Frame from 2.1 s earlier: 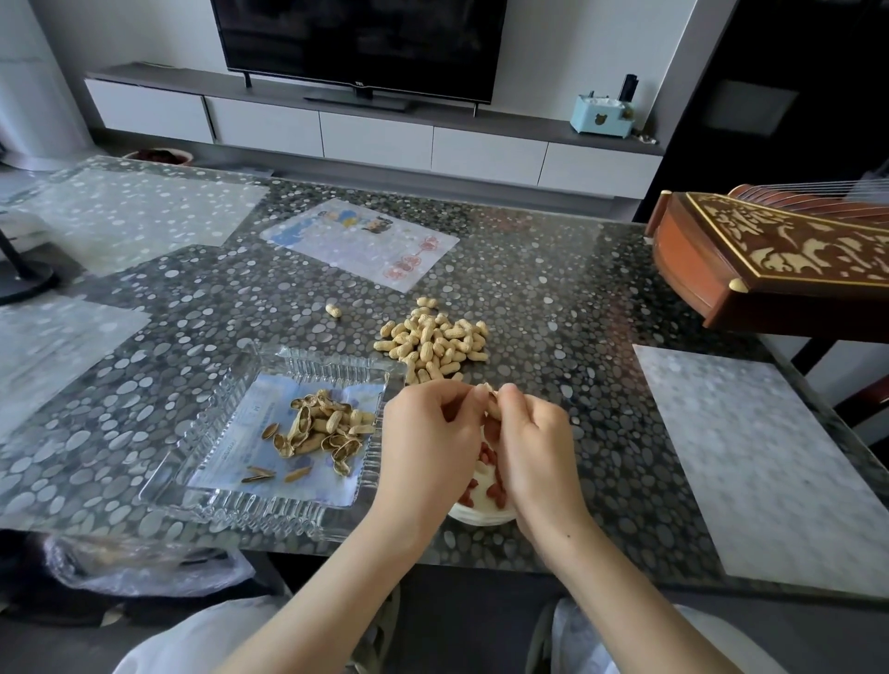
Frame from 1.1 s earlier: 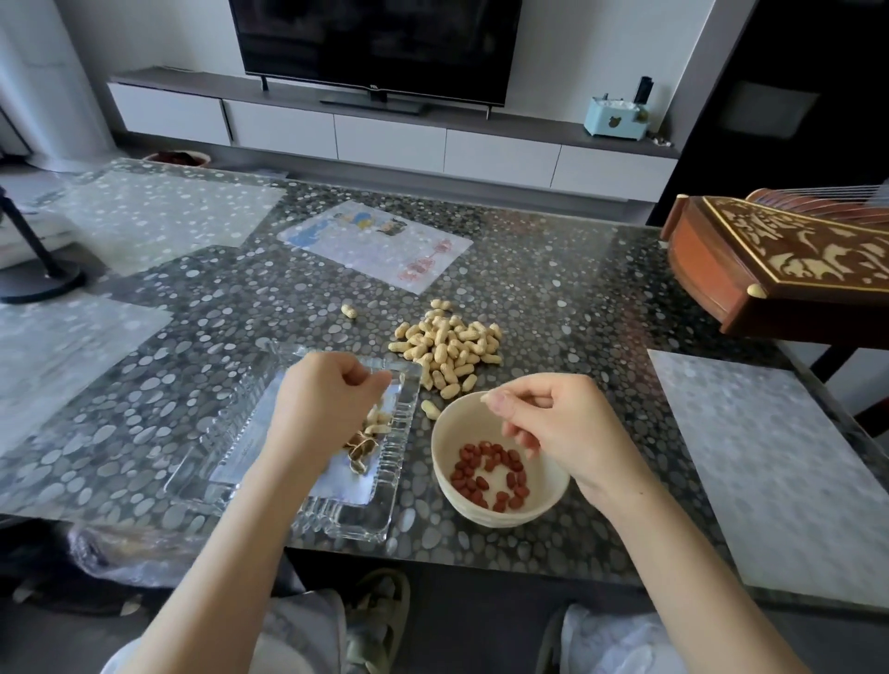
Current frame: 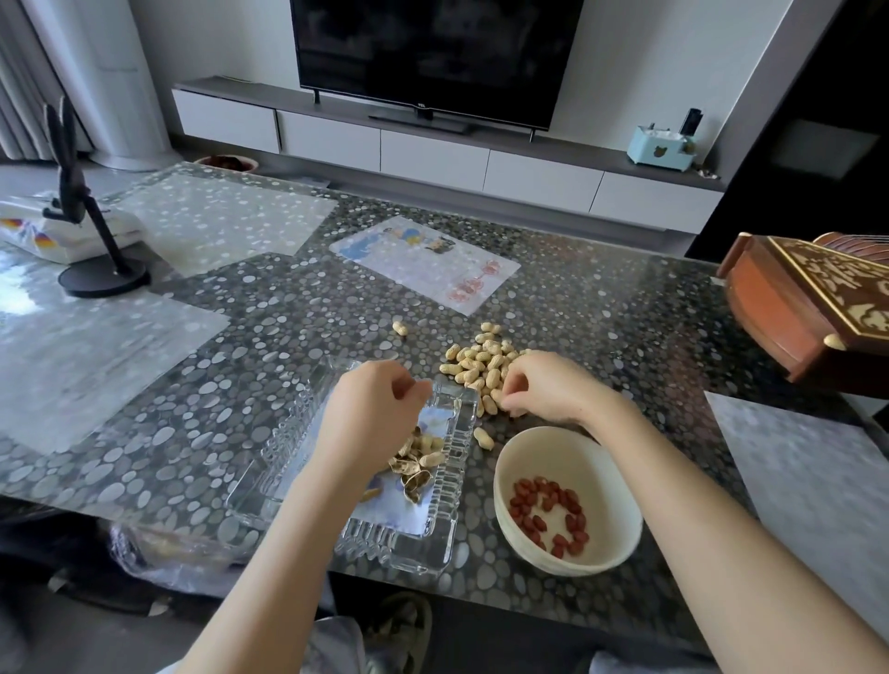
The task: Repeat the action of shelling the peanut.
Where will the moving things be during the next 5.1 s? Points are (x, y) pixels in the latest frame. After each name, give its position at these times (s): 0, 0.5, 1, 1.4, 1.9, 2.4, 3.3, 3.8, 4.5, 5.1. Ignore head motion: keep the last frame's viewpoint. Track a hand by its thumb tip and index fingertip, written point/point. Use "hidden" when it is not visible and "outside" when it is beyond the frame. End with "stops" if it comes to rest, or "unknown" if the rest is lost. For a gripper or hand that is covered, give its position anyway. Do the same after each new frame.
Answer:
peanut in shell: (511, 407) (544, 438) (592, 435) (606, 420) (608, 438) (594, 445) (564, 453) (598, 454) (431, 449) hidden
peanut in shell: (483, 439) hidden hidden hidden hidden hidden hidden hidden hidden (499, 430)
left hand: (425, 373)/(406, 403) (537, 425)/(546, 462) (575, 446)/(587, 461) (603, 441)/(621, 445) (589, 418)/(586, 434) (597, 435)/(596, 458) (565, 430)/(569, 444) (597, 437)/(573, 465) (402, 387)/(387, 405) (415, 360)/(412, 384)
right hand: (500, 401)/(502, 404) (533, 458)/(542, 436) (597, 457)/(590, 416) (604, 414)/(569, 434) (599, 428)/(591, 474) (589, 443)/(551, 471) (564, 425)/(539, 460) (594, 447)/(619, 504) (436, 432)/(421, 408) (495, 426)/(510, 422)

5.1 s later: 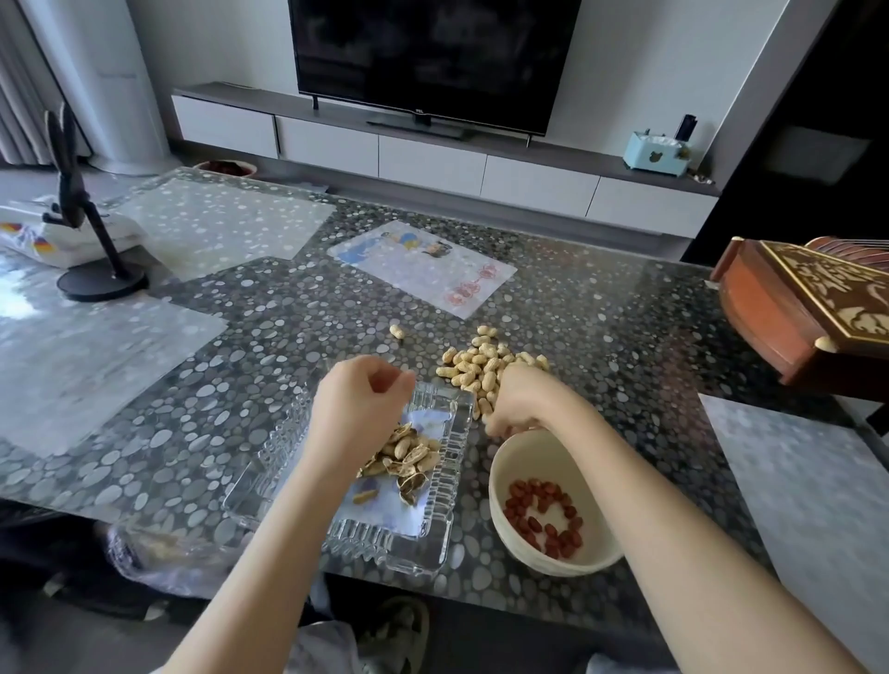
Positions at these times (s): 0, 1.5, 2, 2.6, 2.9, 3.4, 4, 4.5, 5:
peanut in shell: (495, 432) (588, 443) (577, 447) (596, 450) (579, 459) (429, 458) hidden hidden hidden
peanut in shell: hidden hidden hidden hidden hidden hidden (512, 411) (518, 412) (596, 457)
left hand: (411, 363)/(408, 386) (583, 421)/(569, 466) (559, 425)/(558, 467) (556, 428)/(553, 464) (531, 421)/(516, 453) (388, 403)/(367, 427) (403, 366)/(378, 403) (520, 396)/(505, 435) (582, 470)/(585, 487)
right hand: (491, 428)/(505, 424) (600, 426)/(582, 489) (593, 426)/(569, 487) (601, 425)/(593, 492) (578, 445)/(619, 502) (431, 451)/(418, 435) (517, 417)/(506, 403) (523, 422)/(508, 413) (598, 482)/(593, 451)

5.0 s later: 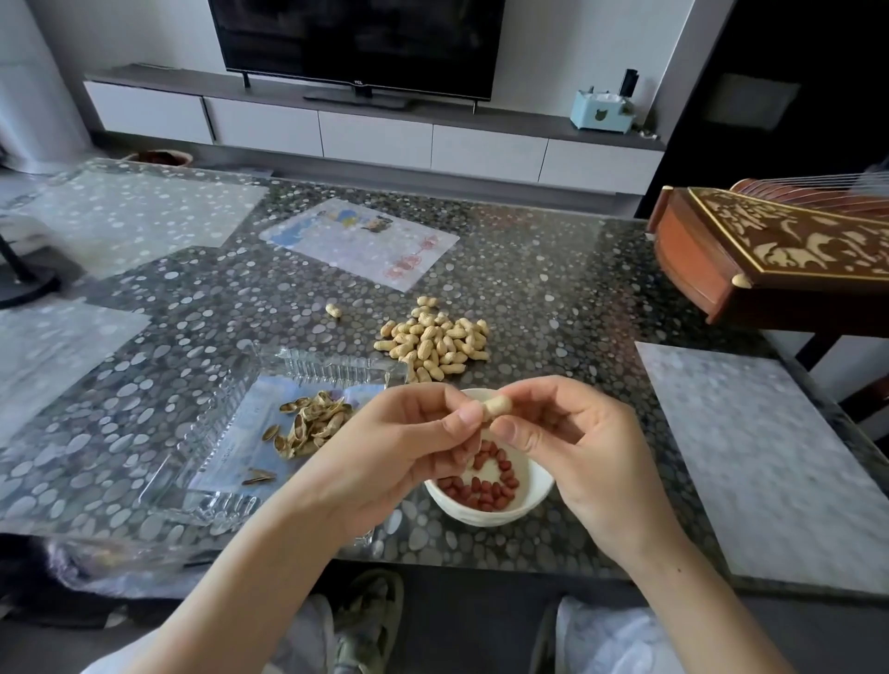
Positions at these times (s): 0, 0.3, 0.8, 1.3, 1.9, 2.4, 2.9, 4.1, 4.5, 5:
left hand: (483, 420)/(486, 436) (491, 423)/(493, 420) (487, 406)/(490, 414) (473, 374)/(478, 403) (486, 398)/(483, 411) (493, 397)/(503, 412) (489, 401)/(494, 416) (316, 359)/(313, 365) (329, 353)/(327, 379) (442, 353)/(443, 366)
right hand: (495, 429)/(492, 401) (497, 405)/(481, 394) (490, 386)/(473, 387) (481, 397)/(476, 396) (474, 401)/(470, 434) (503, 384)/(460, 408) (514, 381)/(509, 430) (467, 348)/(459, 350) (453, 377)/(464, 368) (447, 384)/(455, 388)

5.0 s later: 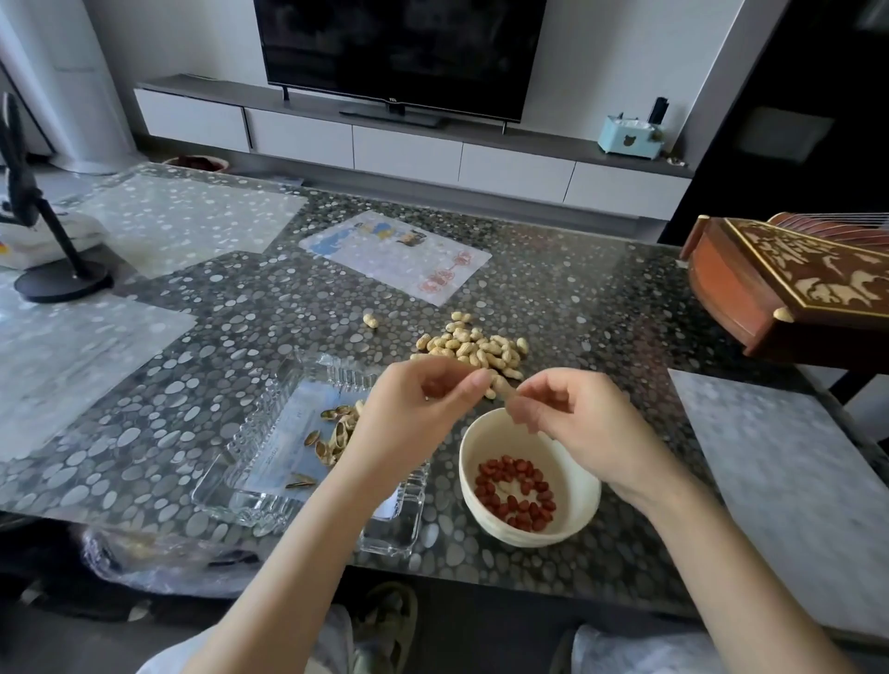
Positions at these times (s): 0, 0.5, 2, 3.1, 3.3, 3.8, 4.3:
peanut in shell: (503, 388) (535, 410) (575, 396) hidden hidden hidden hidden
peanut in shell: hidden hidden hidden hidden (494, 388) (491, 383) (524, 416)
left hand: (495, 371)/(493, 383) (539, 387)/(539, 422) (522, 401)/(505, 429) (350, 346)/(328, 342) (349, 337)/(338, 337) (444, 349)/(430, 389) (522, 399)/(520, 425)
right hand: (498, 402)/(503, 406) (531, 409)/(519, 445) (589, 382)/(585, 437) (490, 374)/(481, 386) (486, 389)/(501, 378) (479, 387)/(496, 383) (507, 434)/(526, 410)

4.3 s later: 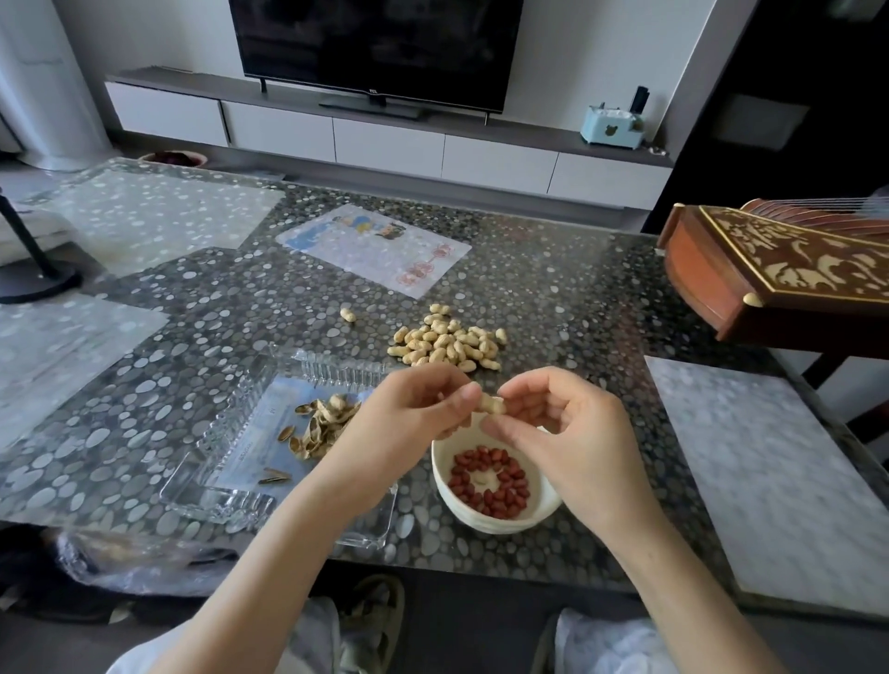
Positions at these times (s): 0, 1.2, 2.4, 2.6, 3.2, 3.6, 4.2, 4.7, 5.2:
peanut in shell: (490, 404) (514, 396) (507, 405) (509, 411) (533, 414) (443, 407) hidden hidden hidden
peanut in shell: hidden hidden hidden hidden hidden hidden (493, 361) (497, 352) (504, 405)
left hand: (487, 387)/(488, 413) (508, 393)/(498, 417) (507, 399)/(514, 401) (502, 403)/(508, 403) (493, 402)/(485, 415) (368, 386)/(358, 398) (348, 363)/(339, 364) (382, 357)/(386, 370) (504, 398)/(501, 417)
right hand: (474, 423)/(493, 398) (510, 392)/(489, 397) (516, 401)/(490, 416) (521, 400)/(504, 435) (533, 407)/(525, 429) (438, 407)/(436, 401) (495, 360)/(508, 350) (501, 357)/(500, 357) (495, 424)/(495, 413)

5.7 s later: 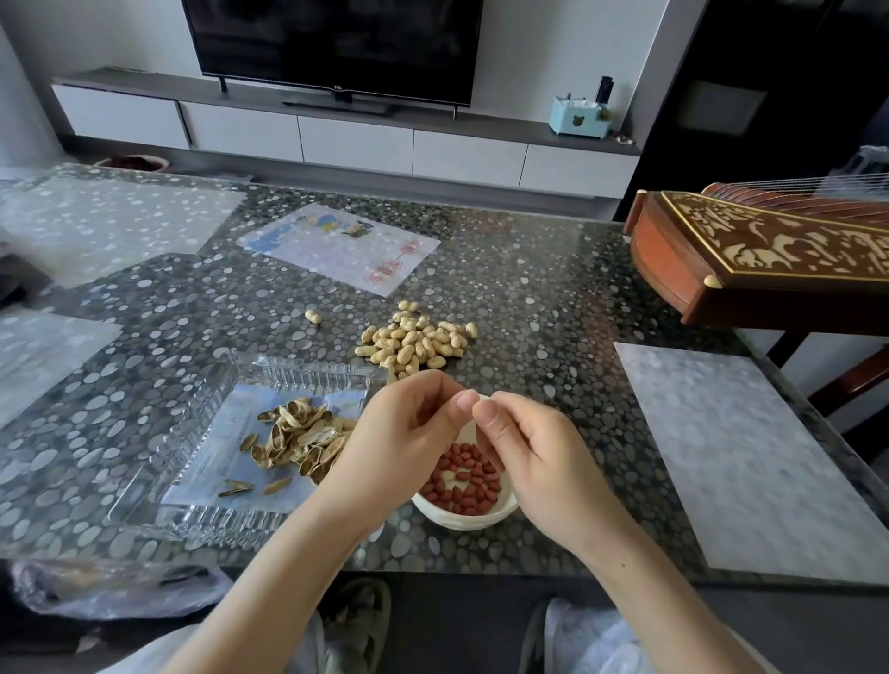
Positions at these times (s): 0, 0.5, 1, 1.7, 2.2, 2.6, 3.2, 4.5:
peanut in shell: (481, 397) (475, 390) (476, 391) (488, 394) (504, 391) (422, 401) hidden hidden
peanut in shell: hidden hidden hidden hidden hidden hidden (436, 360) (453, 395)
left hand: (482, 392)/(470, 422) (475, 382)/(468, 420) (474, 373)/(472, 414) (473, 386)/(482, 421) (455, 385)/(422, 423) (307, 380)/(301, 412) (273, 366)/(285, 378) (455, 379)/(441, 422)
right hand: (474, 400)/(478, 437) (472, 381)/(471, 426) (480, 380)/(471, 428) (499, 375)/(503, 419) (512, 372)/(515, 424) (422, 399)/(425, 405) (443, 355)/(444, 359) (444, 402)/(436, 432)

